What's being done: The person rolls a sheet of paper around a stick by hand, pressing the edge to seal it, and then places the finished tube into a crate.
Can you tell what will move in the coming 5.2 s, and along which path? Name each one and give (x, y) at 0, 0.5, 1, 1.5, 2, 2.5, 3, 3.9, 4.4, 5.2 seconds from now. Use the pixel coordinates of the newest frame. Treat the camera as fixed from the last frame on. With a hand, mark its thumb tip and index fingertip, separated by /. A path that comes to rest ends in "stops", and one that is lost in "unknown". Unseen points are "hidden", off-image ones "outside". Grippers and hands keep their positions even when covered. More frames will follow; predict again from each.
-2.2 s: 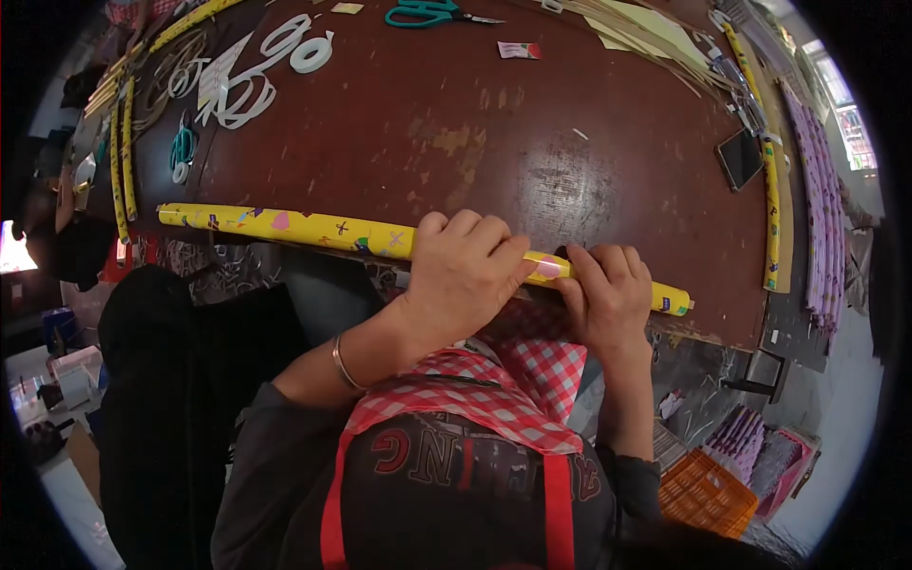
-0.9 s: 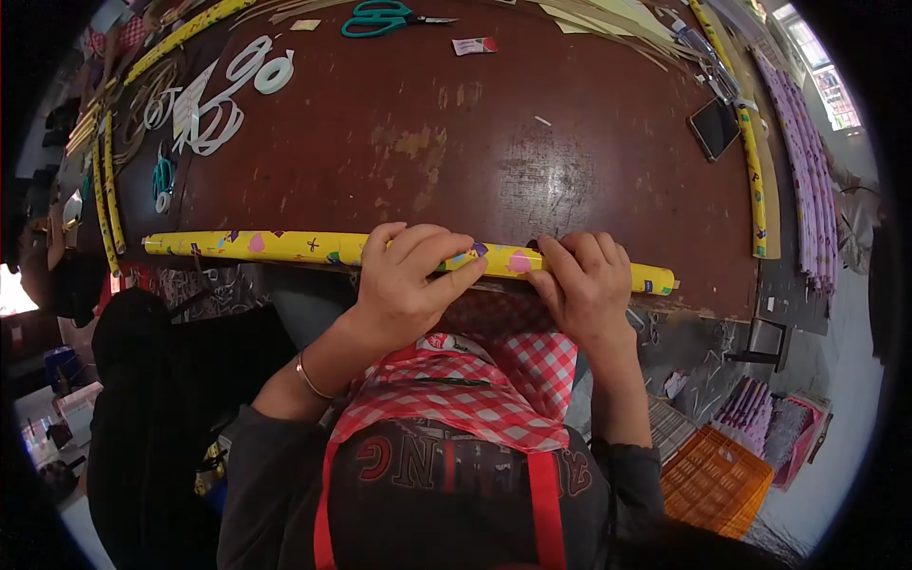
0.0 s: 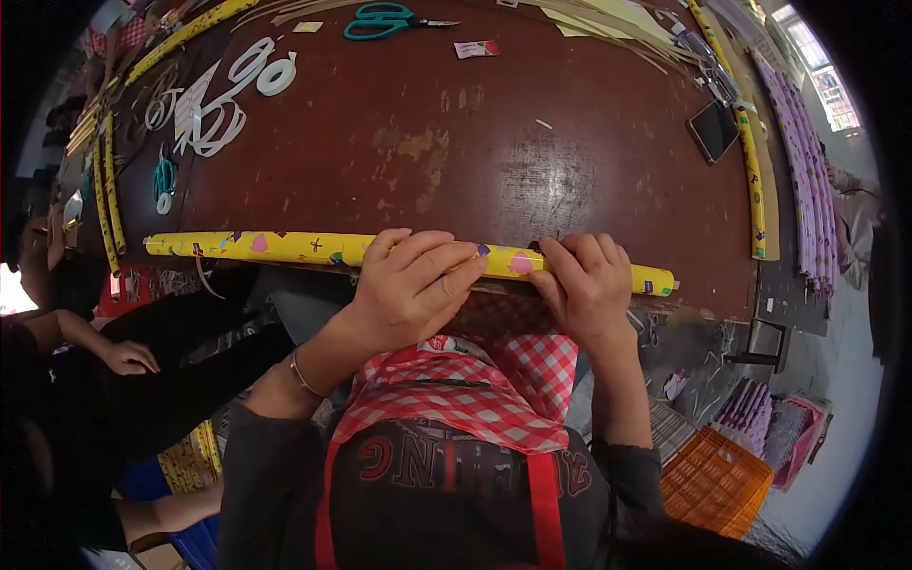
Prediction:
yellow patterned paper tube: (410, 254) (369, 243) (376, 243) (440, 275) (439, 278) (432, 276) (427, 266) (415, 259) stops
left hand: (461, 297)/(480, 270) (530, 311)/(540, 241) (469, 298)/(484, 252) (472, 300)/(485, 283) (473, 308)/(478, 296) (476, 311)/(481, 285) (476, 296)/(481, 273) (469, 292)/(471, 270) (471, 292)/(482, 261) (473, 294)/(483, 264)
right hand: (529, 273)/(545, 242) (539, 263)/(546, 236) (534, 282)/(545, 238) (542, 315)/(564, 265) (544, 319)/(564, 271) (539, 320)/(556, 277) (521, 302)/(519, 259) (507, 297)/(498, 270) (508, 296)/(504, 270) (509, 295)/(506, 272)

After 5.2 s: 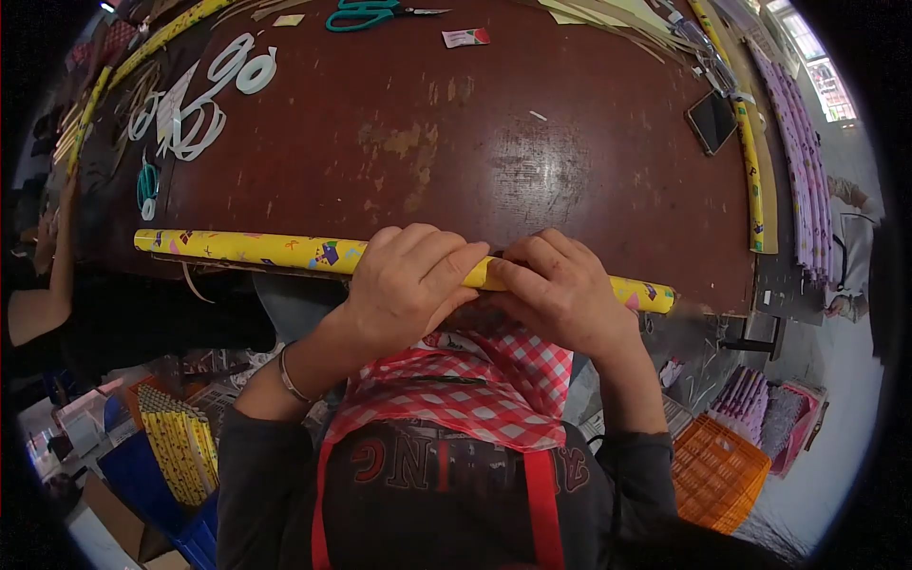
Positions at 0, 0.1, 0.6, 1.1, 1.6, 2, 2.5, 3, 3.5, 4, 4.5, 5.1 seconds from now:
yellow patterned paper tube: (408, 264) (407, 263) (407, 263) (405, 263) (404, 262) (405, 261) (406, 261) (422, 259) (486, 268) (511, 266) (493, 270) (378, 242)
left hand: (467, 297)/(478, 266) (465, 296)/(478, 265) (467, 299)/(476, 271) (468, 293)/(482, 251) (468, 295)/(483, 260) (473, 298)/(491, 261) (469, 295)/(485, 250) (468, 292)/(487, 247) (525, 295)/(557, 255) (525, 291)/(555, 253) (527, 289)/(555, 253) (478, 277)/(481, 248)
right hand: (505, 297)/(501, 274) (505, 296)/(502, 273) (504, 297)/(500, 275) (502, 299)/(506, 275) (502, 297)/(501, 271) (506, 297)/(505, 274) (507, 296)/(504, 265) (556, 294)/(564, 269) (567, 295)/(573, 268) (641, 304)/(663, 283) (572, 300)/(602, 263) (554, 284)/(564, 249)

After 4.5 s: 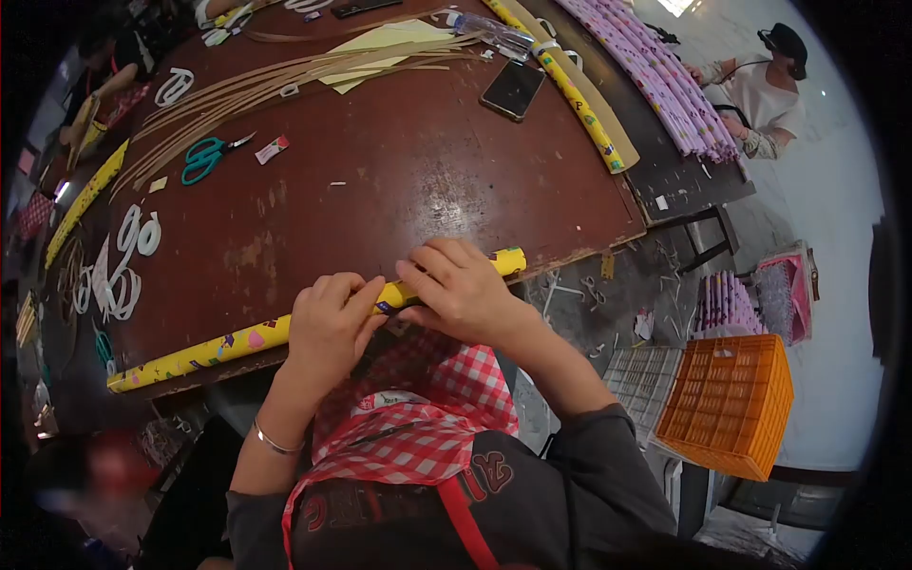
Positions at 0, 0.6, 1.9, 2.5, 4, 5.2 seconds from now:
yellow patterned paper tube: (331, 316) (261, 332) (226, 439) (259, 522) outside outside
left hand: (377, 320)/(378, 281) (339, 328)/(324, 305) (311, 376)/(278, 363) (249, 447)/(222, 443) outside outside
right hand: (409, 311)/(406, 269) (397, 305)/(385, 274) (348, 313)/(314, 297) (222, 428)/(199, 435) (250, 438)/(230, 434) (246, 411)/(230, 406)

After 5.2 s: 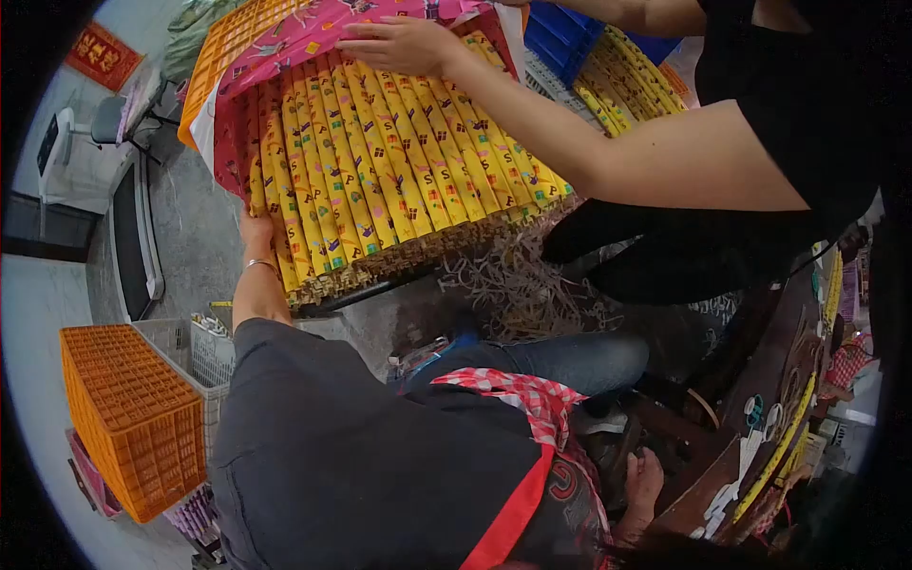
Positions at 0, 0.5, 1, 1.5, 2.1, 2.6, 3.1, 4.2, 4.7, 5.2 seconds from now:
yellow patterned paper tube: (261, 207) (264, 206) (274, 194) (254, 212) (257, 208) hidden hidden hidden hidden hidden
left hand: (264, 205)/(254, 207) (272, 185)/(256, 198) (285, 177)/(272, 196) (255, 212)/(247, 223) (258, 201)/(245, 211) (377, 72)/(382, 77) (408, 18)/(419, 16) (419, 62)/(419, 67) (417, 138)/(397, 112) (270, 206)/(260, 192)
right hand: (631, 456)/(644, 448) (630, 453)/(642, 446) (627, 456)/(639, 449) (629, 455)/(641, 448) (623, 453)/(636, 447) (617, 463)/(630, 456) (614, 448)/(627, 443) (608, 453)/(620, 449) (615, 447)/(627, 440) (618, 441)/(630, 434)

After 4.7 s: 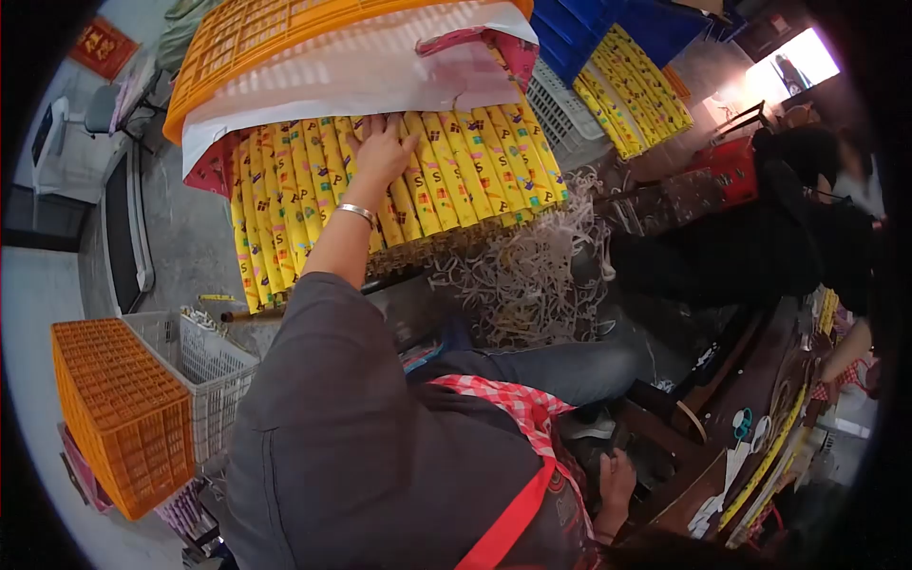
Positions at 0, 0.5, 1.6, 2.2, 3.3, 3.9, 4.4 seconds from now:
left hand: (409, 136)/(389, 109) (258, 202)/(248, 188) (315, 150)/(284, 140) (399, 99)/(378, 81) unknown
right hand: (602, 457)/(614, 449) (605, 451)/(617, 444) (592, 459)/(604, 453) (592, 467)/(604, 461) (584, 459)/(597, 456) stops

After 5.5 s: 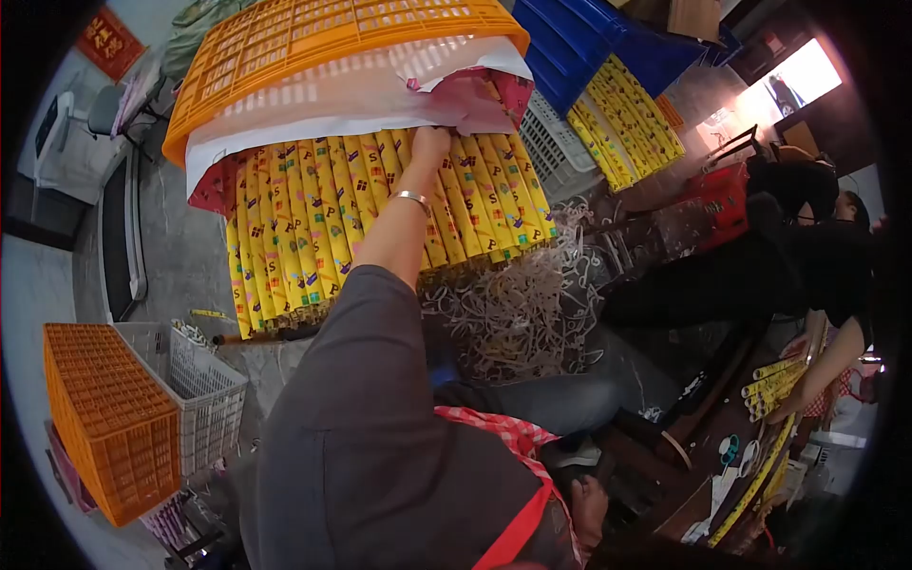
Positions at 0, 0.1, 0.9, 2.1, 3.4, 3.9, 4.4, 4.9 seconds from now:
yellow patterned paper tube: hidden hidden hidden (599, 227) (427, 210) (394, 234) (283, 241) (265, 244)
left hand: (446, 118)/(449, 118) (437, 139)/(437, 133) (234, 137)/(219, 129) (283, 183)/(278, 178) (505, 245)/(519, 223) (392, 251)/(412, 240) (278, 221)/(273, 208) (270, 216)/(258, 205)
right hand: (573, 481)/(583, 476) (574, 479)/(585, 475) (568, 490)/(581, 484) (556, 493)/(568, 486) stops

